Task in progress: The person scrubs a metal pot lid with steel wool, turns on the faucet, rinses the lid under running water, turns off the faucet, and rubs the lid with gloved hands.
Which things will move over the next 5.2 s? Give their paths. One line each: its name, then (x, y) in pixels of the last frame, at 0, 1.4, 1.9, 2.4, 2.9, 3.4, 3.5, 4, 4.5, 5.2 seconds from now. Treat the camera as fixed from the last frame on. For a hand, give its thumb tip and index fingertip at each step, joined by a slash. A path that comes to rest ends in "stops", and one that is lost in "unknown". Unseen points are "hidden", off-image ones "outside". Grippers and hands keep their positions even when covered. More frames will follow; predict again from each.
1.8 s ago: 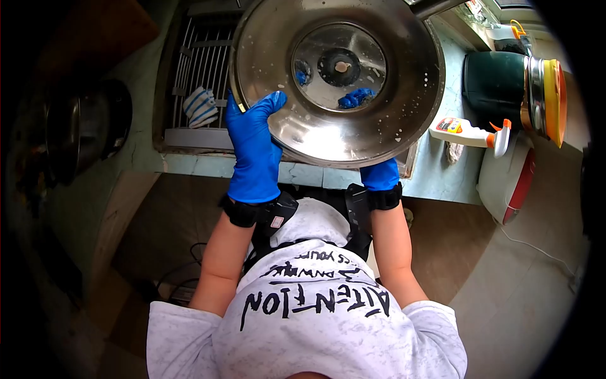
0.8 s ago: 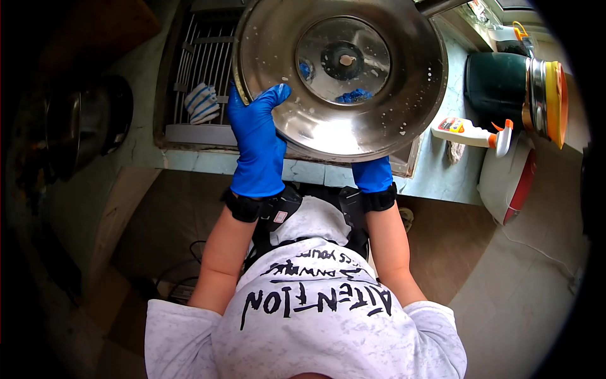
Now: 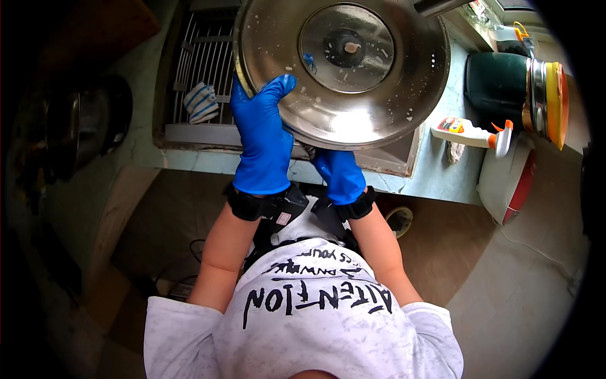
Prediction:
steel pot lid with glass center: (345, 49) (360, 52) (363, 55) (365, 53) (363, 55) (360, 55) (361, 57) (359, 56) (361, 55) (369, 56)
left hand: (288, 77)/(269, 57) (296, 79)/(285, 62) (297, 82)/(288, 68) (294, 76)/(283, 60) (293, 78)/(282, 62) (293, 79)/(280, 63) (294, 81)/(282, 65) (289, 78)/(278, 62) (292, 80)/(281, 63) (297, 78)/(288, 64)
right hand: (310, 149)/(317, 122) (333, 146)/(333, 127) (342, 148)/(345, 127) (345, 144)/(349, 124) (349, 146)/(352, 127) (344, 147)/(345, 127) (346, 148)/(348, 128) (354, 143)/(361, 121) (348, 148)/(351, 127) (357, 146)/(358, 130)

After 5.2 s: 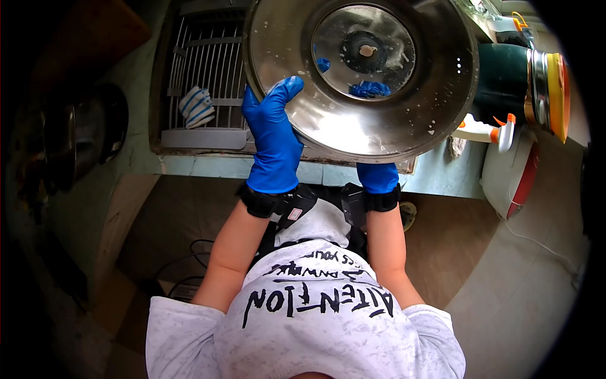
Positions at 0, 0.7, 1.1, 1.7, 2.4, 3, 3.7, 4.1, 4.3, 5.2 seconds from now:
steel pot lid with glass center: (363, 53) (367, 54) (358, 53) (357, 55) (359, 57) (362, 55) (368, 57) (337, 47) (323, 63) (301, 48)
left hand: (289, 80)/(278, 66) (297, 80)/(285, 63) (290, 79)/(276, 63) (291, 83)/(277, 66) (294, 83)/(277, 67) (296, 80)/(281, 64) (295, 77)/(281, 61) (262, 76)/(254, 61) (253, 83)/(252, 72) (260, 110)/(267, 99)
right hand: (355, 146)/(356, 129) (346, 148)/(349, 127) (343, 148)/(344, 129) (341, 148)/(343, 127) (344, 145)/(347, 127) (344, 146)/(346, 129) (367, 143)/(376, 124) (385, 113)/(393, 93) (395, 99)/(392, 79) (337, 127)/(340, 105)

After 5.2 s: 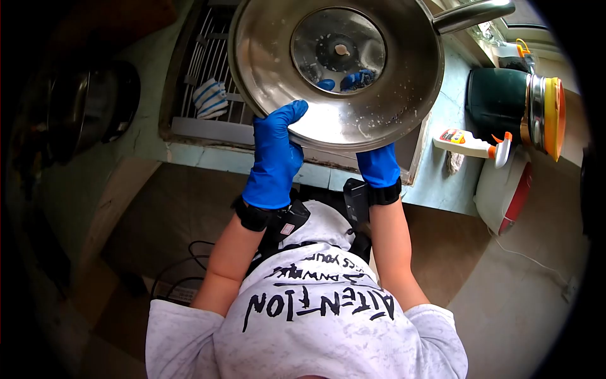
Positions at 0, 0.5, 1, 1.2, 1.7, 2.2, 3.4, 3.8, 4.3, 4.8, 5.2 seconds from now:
steel pot lid with glass center: (338, 51) (330, 46) (314, 25) (312, 38) (331, 41) (346, 44) (353, 56) (363, 64) (359, 63) (358, 66) (365, 69)
steel wool scrubber: (338, 81) (328, 74) (323, 139) (315, 69) (327, 69) (332, 72) hidden hidden hidden hidden hidden
left hand: (293, 101)/(299, 93) (284, 93)/(283, 84) (273, 79)/(262, 67) (271, 90)/(258, 75) (285, 90)/(272, 76) (290, 91)/(279, 80) (297, 96)/(278, 78) (307, 104)/(289, 84) (300, 100)/(284, 84) stops
right hand: (354, 130)/(360, 110) (341, 131)/(353, 108) (339, 111)/(330, 94) (356, 109)/(351, 91) (340, 135)/(345, 110) (342, 140)/(341, 122) (338, 145)/(339, 126) (334, 147)/(336, 127) (349, 151)/(349, 133) (376, 148)/(384, 128) (385, 147)/(390, 129)

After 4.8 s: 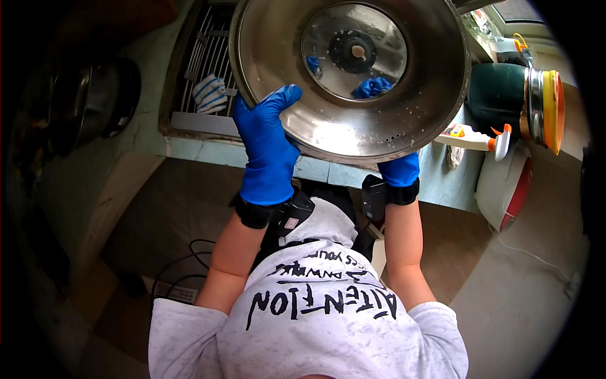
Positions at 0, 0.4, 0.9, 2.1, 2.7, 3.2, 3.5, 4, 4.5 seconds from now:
steel pot lid with glass center: (353, 53) (360, 56) (357, 60) (359, 60) (361, 67) (362, 68) (357, 68) (360, 60) (375, 57)
left hand: (295, 87)/(280, 69) (296, 87)/(282, 70) (294, 90)/(278, 70) (291, 82)/(277, 63) (290, 84)/(281, 67) (291, 84)/(281, 64) (291, 84)/(282, 66) (292, 82)/(280, 63) (307, 82)/(293, 62)
right hand: (375, 139)/(382, 119) (384, 138)/(388, 119) (392, 134)/(400, 116) (397, 139)/(408, 117) (405, 139)/(413, 117) (420, 128)/(423, 112) (412, 133)/(417, 114) (388, 147)/(394, 124) (346, 148)/(346, 130)

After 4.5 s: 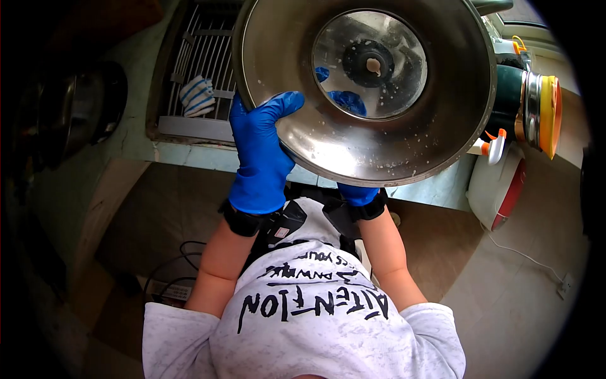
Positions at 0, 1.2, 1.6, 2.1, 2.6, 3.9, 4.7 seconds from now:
steel pot lid with glass center: (368, 65) (375, 68) (390, 79) (394, 81) (389, 70) (376, 57) (385, 69)
left hand: (295, 93)/(279, 71) (293, 102)/(278, 80) (301, 112)/(286, 86) (309, 114)/(296, 91) (301, 101)/(293, 80) (292, 95)/(274, 70) (296, 102)/(275, 76)
right hand: (335, 156)/(336, 137) (361, 156)/(354, 138) unknown

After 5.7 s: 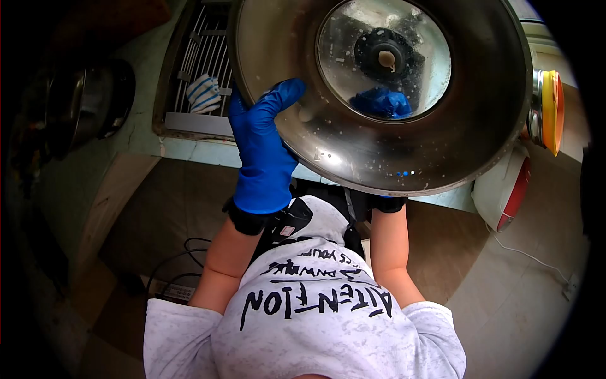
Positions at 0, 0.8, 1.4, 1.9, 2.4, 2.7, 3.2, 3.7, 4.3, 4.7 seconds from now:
steel pot lid with glass center: (383, 61) (373, 56) (345, 61) (310, 47) (308, 21) (326, 32) (352, 33) (347, 36) (336, 35) (351, 35)
left hand: (291, 85)/(279, 65) (285, 78)/(264, 56) (271, 76)/(259, 59) (287, 81)/(277, 67) (270, 81)/(258, 68) (276, 90)/(266, 75) (285, 92)/(275, 72) (276, 92)/(269, 72) (273, 93)/(263, 76) (277, 92)/(267, 71)
right hand: (409, 140)/(396, 118) (413, 147)/(399, 128) (391, 126)/(400, 105) (370, 84)/(367, 80) (327, 122)/(358, 90) (346, 134)/(349, 109) (367, 128)/(345, 111) (362, 128)/(348, 100) (362, 129)/(337, 102) (363, 130)/(342, 111)

